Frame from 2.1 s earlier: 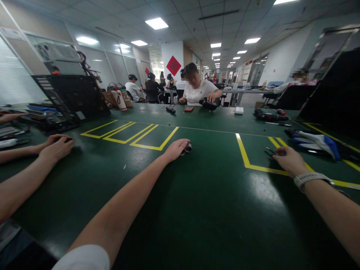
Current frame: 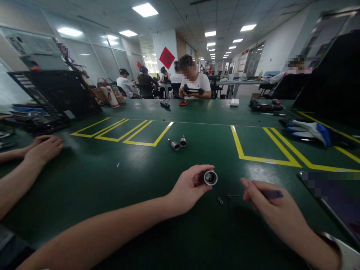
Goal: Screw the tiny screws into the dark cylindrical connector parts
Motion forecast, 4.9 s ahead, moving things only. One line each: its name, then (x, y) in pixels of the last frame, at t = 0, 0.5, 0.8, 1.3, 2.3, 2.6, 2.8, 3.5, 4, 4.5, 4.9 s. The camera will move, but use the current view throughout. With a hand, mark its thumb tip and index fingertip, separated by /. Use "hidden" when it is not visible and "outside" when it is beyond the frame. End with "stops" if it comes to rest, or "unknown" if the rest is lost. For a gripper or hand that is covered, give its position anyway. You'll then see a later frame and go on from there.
purple-handled screwdriver: (258, 195) (256, 223) (252, 226) (247, 234) (248, 229) (276, 230) (270, 205) (254, 207) (263, 201) (260, 201) (264, 218)
dark cylindrical connector: (209, 178) (212, 179) (212, 181) (210, 184) (211, 183) (212, 187) (216, 194) (212, 181) (212, 181) (219, 187) (236, 194)
tiny metal screw: (222, 202) (222, 202) (222, 202) (222, 202) (222, 202) (222, 202) (222, 202) (222, 202) (222, 202) (225, 204) (228, 205)
left hand: (211, 190)/(214, 169) (210, 193)/(216, 170) (214, 193)/(216, 172) (211, 190)/(214, 177) (214, 192)/(216, 175) (212, 197)/(222, 181) (213, 202)/(230, 190) (215, 189)/(216, 172) (214, 189)/(215, 172) (222, 194)/(223, 177) (238, 200)/(239, 185)
right hand: (240, 181)/(247, 204) (242, 215)/(235, 220) (238, 217)/(229, 221) (237, 223)/(230, 236) (235, 219)/(229, 227) (249, 209)/(258, 237) (248, 189)/(256, 215) (235, 193)/(246, 219) (243, 187)/(252, 213) (239, 187)/(247, 212) (240, 207)/(250, 227)

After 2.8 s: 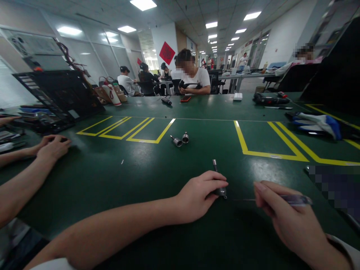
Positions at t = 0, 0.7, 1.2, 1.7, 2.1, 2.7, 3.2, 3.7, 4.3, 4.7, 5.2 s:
purple-handled screwdriver: (276, 200) (259, 201) (269, 196) (265, 195) (269, 213) (280, 205) (271, 206) (294, 226) (273, 230) (262, 235) (259, 233)
dark cylindrical connector: (220, 189) (216, 176) (216, 176) (223, 182) (240, 188) (235, 187) (231, 181) (225, 176) (228, 181) (225, 182) (225, 183)
tiny metal screw: (226, 197) (226, 197) (226, 197) (230, 199) (233, 200) (238, 202) (238, 201) (237, 186) (235, 185) hidden hidden
left hand: (217, 197)/(234, 185) (218, 184)/(219, 167) (218, 184)/(218, 167) (226, 189)/(227, 172) (243, 194)/(244, 179) (239, 192)/(239, 178) (234, 184)/(234, 170) (227, 182)/(225, 165) (233, 186)/(230, 171) (230, 183)/(229, 174) (230, 184)/(229, 175)
right hand: (253, 184)/(261, 209) (239, 187)/(251, 214) (247, 182)/(257, 208) (244, 182)/(252, 206) (245, 201)/(255, 221) (256, 190)/(269, 217) (248, 191)/(259, 215) (273, 209)/(267, 225) (252, 213)/(249, 227) (246, 219)/(246, 238) (246, 220)/(243, 239)

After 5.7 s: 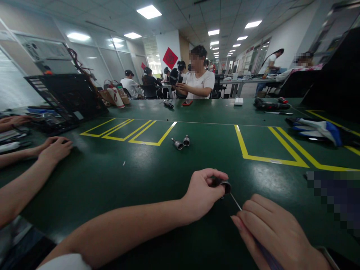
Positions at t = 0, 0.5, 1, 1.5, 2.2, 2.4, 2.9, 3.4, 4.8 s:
purple-handled screwdriver: (254, 235) (261, 192) (254, 194) (260, 206) (256, 207) (254, 208) (251, 212) (249, 211) (248, 217)
dark cylindrical connector: (224, 187) (211, 166) (214, 168) (215, 169) (221, 176) (221, 177) stops
tiny metal screw: hidden (222, 197) (222, 198) (228, 197) (225, 177) hidden hidden hidden hidden
left hand: (229, 189)/(228, 180) (213, 168)/(213, 160) (214, 170)/(214, 161) (217, 173)/(214, 161) (224, 181)/(225, 167) (224, 179)/(226, 169) stops
right hand: (240, 218)/(241, 238) (250, 181)/(254, 202) (239, 182)/(243, 202) (240, 193)/(248, 215) (243, 203)/(239, 204) (241, 203)/(236, 204) (240, 207)/(231, 205) (238, 206)/(230, 204) (239, 209)/(229, 207)

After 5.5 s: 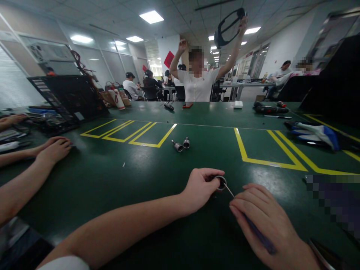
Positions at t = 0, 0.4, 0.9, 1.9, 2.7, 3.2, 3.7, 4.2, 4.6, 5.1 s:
purple-handled screwdriver: (247, 219) (249, 221) (248, 221) (249, 223) (249, 223) (249, 220) (251, 219) (248, 218) (242, 211) (247, 210)
dark cylindrical connector: (220, 182) (220, 183) (220, 182) (220, 183) (220, 182) (221, 180) (221, 179) (221, 178) stops
left hand: (223, 180)/(227, 173) (222, 183)/(226, 172) (223, 184)/(225, 172) (222, 184)/(224, 173) (222, 183)/(224, 172) (222, 185)/(224, 170) (223, 185)/(224, 169) (224, 186)/(226, 171) (227, 184)/(222, 167) (225, 186)/(222, 168)
right hand: (239, 213)/(229, 210) (241, 214)/(229, 211) (239, 213)/(228, 211) (240, 215)/(230, 213) (241, 214)/(231, 213) (240, 215)/(231, 212) (242, 213)/(231, 210) (240, 211)/(230, 208) (241, 210)/(225, 208) (239, 205)/(229, 203)

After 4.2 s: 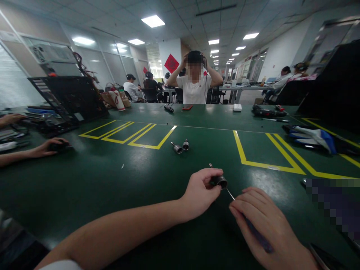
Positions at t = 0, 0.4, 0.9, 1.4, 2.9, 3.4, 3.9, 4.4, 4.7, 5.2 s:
purple-handled screwdriver: (246, 221) (240, 214) (246, 213) (252, 189) (255, 191) (252, 197) (250, 204) (250, 204) (250, 204) (248, 208)
left hand: (223, 189)/(225, 173) (226, 186)/(221, 169) (224, 188)/(221, 170) (223, 185)/(218, 169) (221, 181)/(219, 169) (218, 182)/(218, 170) (220, 186)/(222, 174) (217, 189)/(225, 180) (217, 187)/(223, 177) (220, 186)/(222, 175)
right hand: (239, 214)/(229, 211) (240, 213)/(224, 210) (238, 208)/(228, 205) (246, 184)/(239, 186) (247, 187)/(240, 188) (240, 193)/(235, 197) (236, 202)/(235, 210) (234, 200)/(232, 209) (235, 202)/(233, 210) (236, 207)/(227, 204)

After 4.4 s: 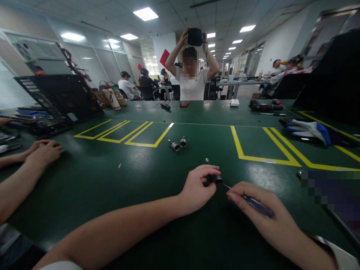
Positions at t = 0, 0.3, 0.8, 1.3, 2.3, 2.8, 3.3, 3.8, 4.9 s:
purple-handled screwdriver: (246, 199) (247, 199) (244, 203) (242, 203) (242, 205) (244, 208) (263, 194) (259, 193) (243, 200)
dark cylindrical connector: (215, 178) (214, 176) (214, 176) (213, 176) (213, 177) (216, 177) (212, 171) stops
left hand: (215, 185)/(222, 175) (215, 183)/(220, 172) (217, 182)/(219, 171) (217, 181)/(219, 171) (217, 181)/(218, 172) (214, 185)/(222, 176) (214, 175)/(215, 165) (212, 173)/(214, 163) (215, 176)/(216, 165)
right hand: (231, 196)/(229, 205) (232, 197)/(230, 206) (233, 202)/(224, 200) (233, 203)/(221, 198) (232, 204)/(229, 209) (233, 205)/(230, 211) (248, 181)/(253, 202) (242, 181)/(246, 201) (233, 197)/(230, 203)

